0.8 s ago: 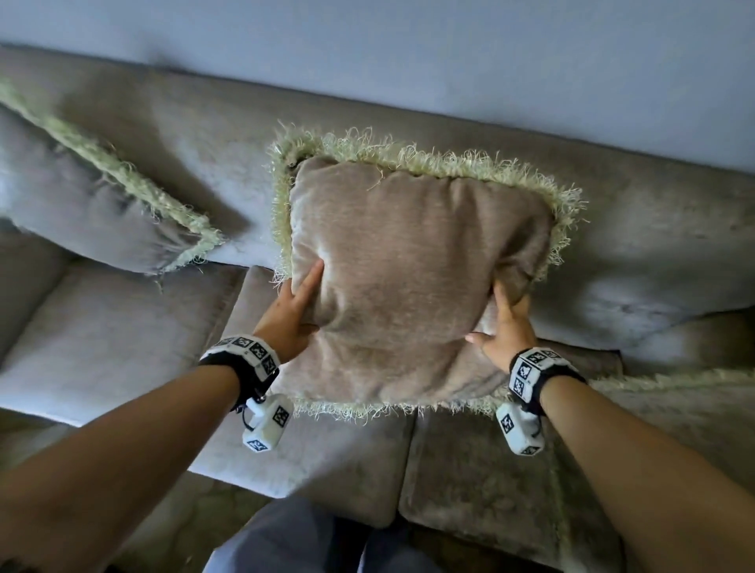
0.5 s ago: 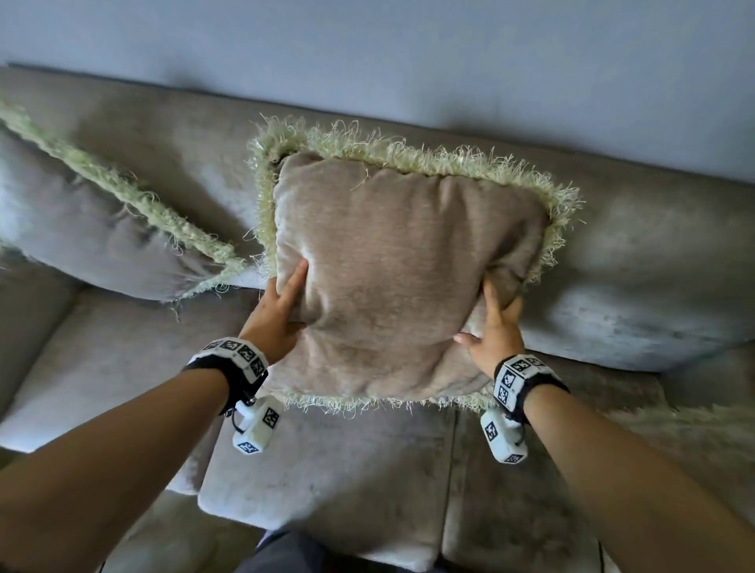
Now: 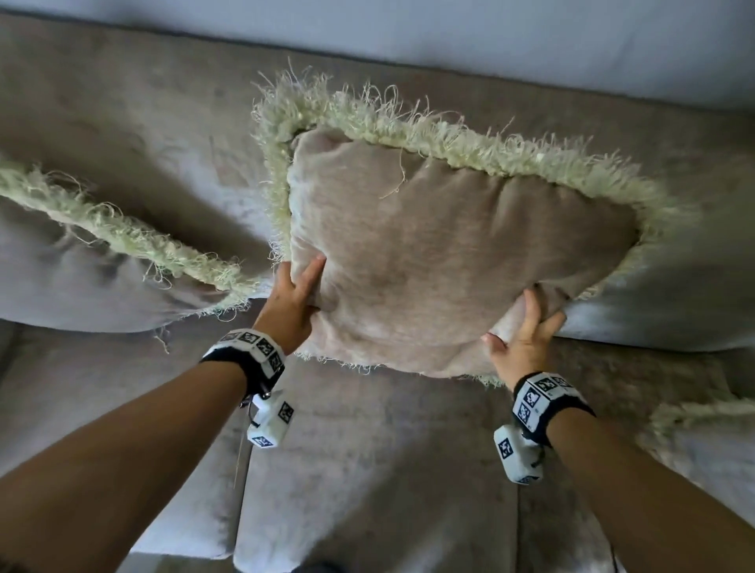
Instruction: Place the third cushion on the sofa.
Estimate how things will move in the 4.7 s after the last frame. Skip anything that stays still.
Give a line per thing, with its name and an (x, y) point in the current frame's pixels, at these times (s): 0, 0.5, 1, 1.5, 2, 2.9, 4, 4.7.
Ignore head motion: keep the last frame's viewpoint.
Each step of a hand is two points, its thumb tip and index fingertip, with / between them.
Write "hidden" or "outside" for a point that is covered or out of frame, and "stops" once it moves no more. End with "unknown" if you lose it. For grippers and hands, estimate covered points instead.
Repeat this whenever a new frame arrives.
taupe cushion with pale fringe: (436, 248) (413, 289) (412, 295) (398, 283) (398, 284) (407, 275) (501, 337) (501, 337)
left hand: (309, 319)/(324, 260) (296, 349)/(309, 312) (309, 397)/(294, 338) (344, 373)/(315, 319) (310, 377)/(320, 328) (272, 352)/(297, 291) (438, 339)/(442, 306) outside
right hand: (491, 336)/(521, 287) (462, 361)/(486, 319) (502, 338)/(486, 285) (500, 322)/(473, 272) (514, 337)/(484, 277) (514, 360)/(513, 301) (572, 386)/(581, 341) outside

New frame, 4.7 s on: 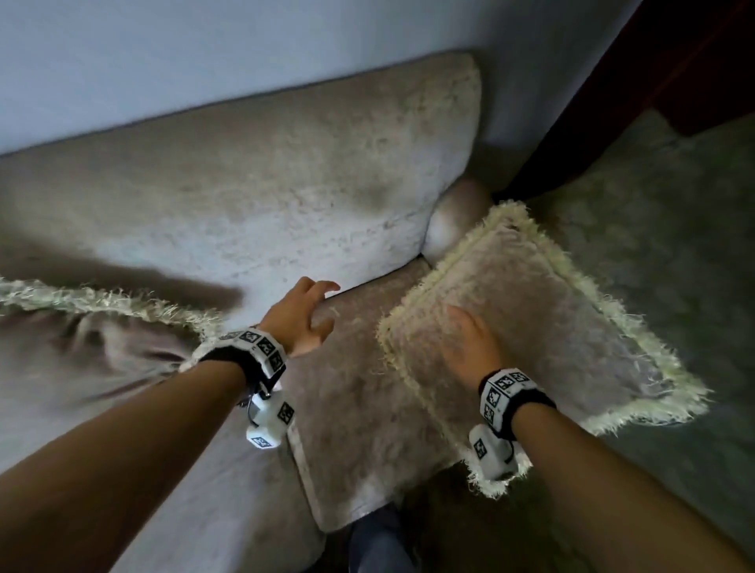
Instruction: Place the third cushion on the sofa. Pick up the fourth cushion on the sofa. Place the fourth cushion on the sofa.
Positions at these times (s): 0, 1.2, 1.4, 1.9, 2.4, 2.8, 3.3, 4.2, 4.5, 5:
taupe cushion with pale fringe: (537, 343) (533, 355) (516, 357) (419, 251) (339, 246) (346, 253) (342, 260) (331, 265) (329, 265) (328, 192)
left hand: (334, 320)/(337, 287) (436, 338)/(463, 283) (409, 337)/(443, 292) (315, 318)/(310, 255) (295, 338)/(259, 298) (303, 340)/(277, 302) (299, 370)/(270, 330) (318, 366)/(291, 329) (280, 373)/(263, 325) (234, 302)/(226, 266)
right hand: (440, 344)/(448, 310) (521, 423)/(574, 388) (519, 423)/(554, 388) (469, 325)/(488, 274) (420, 282)/(410, 238) (414, 286)/(409, 244) (431, 276)/(411, 232) (413, 255)/(372, 216) (426, 269)/(388, 221) (428, 229)/(421, 181)

